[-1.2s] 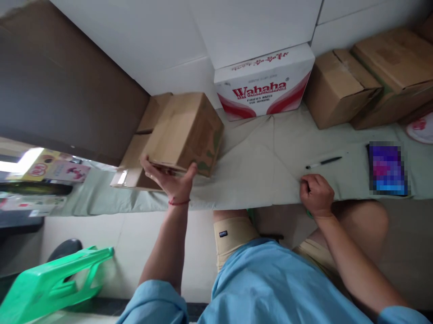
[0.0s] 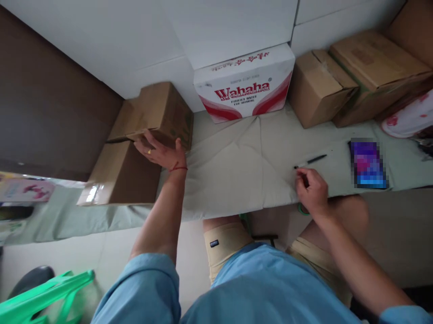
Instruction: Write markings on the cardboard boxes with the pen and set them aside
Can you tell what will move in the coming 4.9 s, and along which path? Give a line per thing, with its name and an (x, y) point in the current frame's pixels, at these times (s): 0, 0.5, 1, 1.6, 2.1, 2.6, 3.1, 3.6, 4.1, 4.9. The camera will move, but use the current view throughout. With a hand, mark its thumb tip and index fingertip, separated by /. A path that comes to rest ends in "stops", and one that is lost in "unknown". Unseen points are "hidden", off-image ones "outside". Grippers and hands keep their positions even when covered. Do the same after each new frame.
coconut-print carton with torn corner: (373, 74) (373, 74) (373, 74) (369, 73) (356, 117) (334, 196) (256, 199) (255, 198) (248, 199) (256, 202)
left hand: (183, 138)/(147, 133) (204, 162)/(197, 156) (204, 162)/(198, 156) (203, 162)/(198, 156) (204, 162)/(198, 156) (200, 165)/(196, 161) (215, 214)/(215, 198) (214, 209)/(218, 197) (200, 210)/(208, 210) (175, 278)/(202, 230)

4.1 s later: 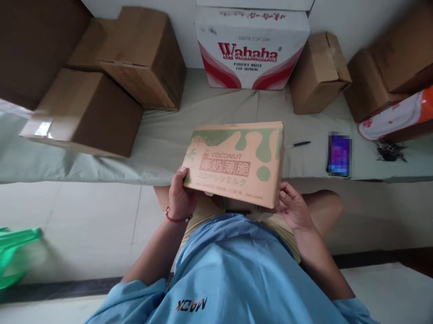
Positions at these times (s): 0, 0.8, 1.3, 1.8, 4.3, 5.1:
coconut-print carton with torn corner: (235, 164) (246, 158) (244, 185) (232, 165) (349, 230) (270, 185)
left hand: (184, 167)/(192, 170) (156, 210)/(186, 180) (240, 230)/(256, 221) (181, 180)/(169, 153) (307, 322)/(311, 313) (224, 191)/(220, 165)
right hand: (279, 192)/(279, 193) (307, 166)/(296, 172) unknown

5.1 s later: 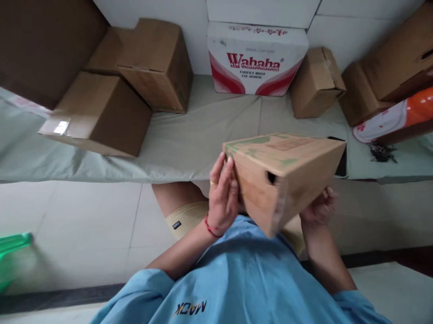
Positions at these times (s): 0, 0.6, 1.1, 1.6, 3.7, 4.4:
coconut-print carton with torn corner: (281, 178) (245, 167) (271, 191) (270, 193) (261, 154) (259, 151)
black and clear pen: hidden (304, 144) (304, 144) (304, 144) (296, 147) (358, 102)
left hand: (237, 184)/(234, 160) (172, 181)/(186, 166) (219, 232)/(212, 163) (239, 226)/(264, 223) (271, 185)/(280, 163) (269, 167)/(267, 148)
right hand: (327, 182)/(313, 175) (329, 191)/(309, 179) (330, 191)/(309, 181) (328, 182)/(315, 179) (302, 151)/(299, 143) (327, 102)/(327, 104)

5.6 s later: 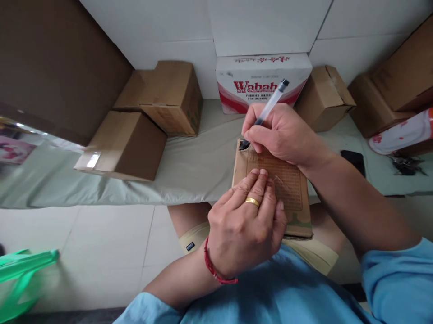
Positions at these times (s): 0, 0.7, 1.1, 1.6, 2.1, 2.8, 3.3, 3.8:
coconut-print carton with torn corner: (273, 187) (273, 188) (273, 188) (272, 187) (272, 188) (278, 201) (269, 166) (269, 125)
black and clear pen: (267, 111) (270, 109) (279, 102) (273, 106) (352, 103) (308, 163) stops
left hand: (280, 202)/(276, 181) (279, 202)/(277, 182) (280, 202)/(278, 182) (280, 202)/(279, 183) (276, 201)/(276, 183) (270, 212)/(268, 179) unknown
right hand: (246, 134)/(251, 138) (246, 127)/(260, 136) (252, 119)/(265, 127) (250, 124)/(255, 130) (319, 98)/(315, 100) (313, 169)/(312, 154) (300, 187)/(281, 165) (303, 137)/(307, 128)

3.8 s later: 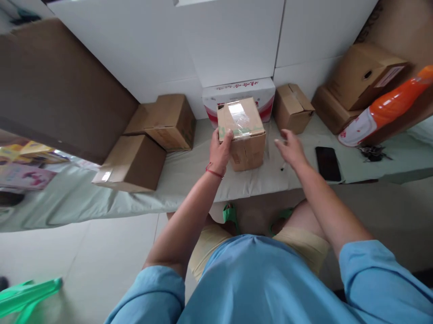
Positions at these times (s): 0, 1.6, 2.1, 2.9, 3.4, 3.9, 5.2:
coconut-print carton with torn corner: (242, 131) (245, 130) (245, 130) (237, 145) (236, 149) (235, 149) (202, 151)
black smartphone: (328, 164) (275, 109) (229, 106) (227, 106) (223, 113) (223, 113) (325, 160)
left hand: (232, 128)/(228, 127) (211, 163)/(208, 160) (210, 164)/(209, 161) (232, 122)/(227, 119) (232, 123)/(227, 123) (231, 123)/(227, 125) (170, 155)/(189, 162)
right hand: (276, 139)/(280, 131) (270, 121)/(283, 110) (231, 129)/(245, 98) (227, 129)/(249, 98) (224, 135)/(245, 108) (224, 135)/(245, 110) (315, 164)/(331, 161)

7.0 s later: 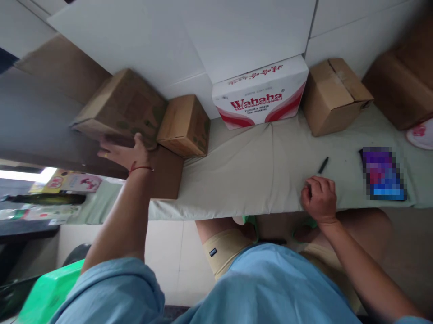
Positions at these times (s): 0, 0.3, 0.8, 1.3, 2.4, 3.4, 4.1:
coconut-print carton with torn corner: (123, 112) (150, 109) stops
small plain cardboard box: (335, 95) (335, 95) (335, 95) (303, 131) (245, 196) (212, 195) (224, 207)
left hand: (145, 133)/(105, 136) (217, 164)/(211, 155) (235, 168)/(230, 160) (235, 167)/(229, 161) (240, 214)/(255, 207) (182, 214)/(173, 190) (190, 214)/(192, 208)
right hand: (304, 186)/(302, 181) (309, 184)/(307, 177) (318, 116)/(372, 88) unknown

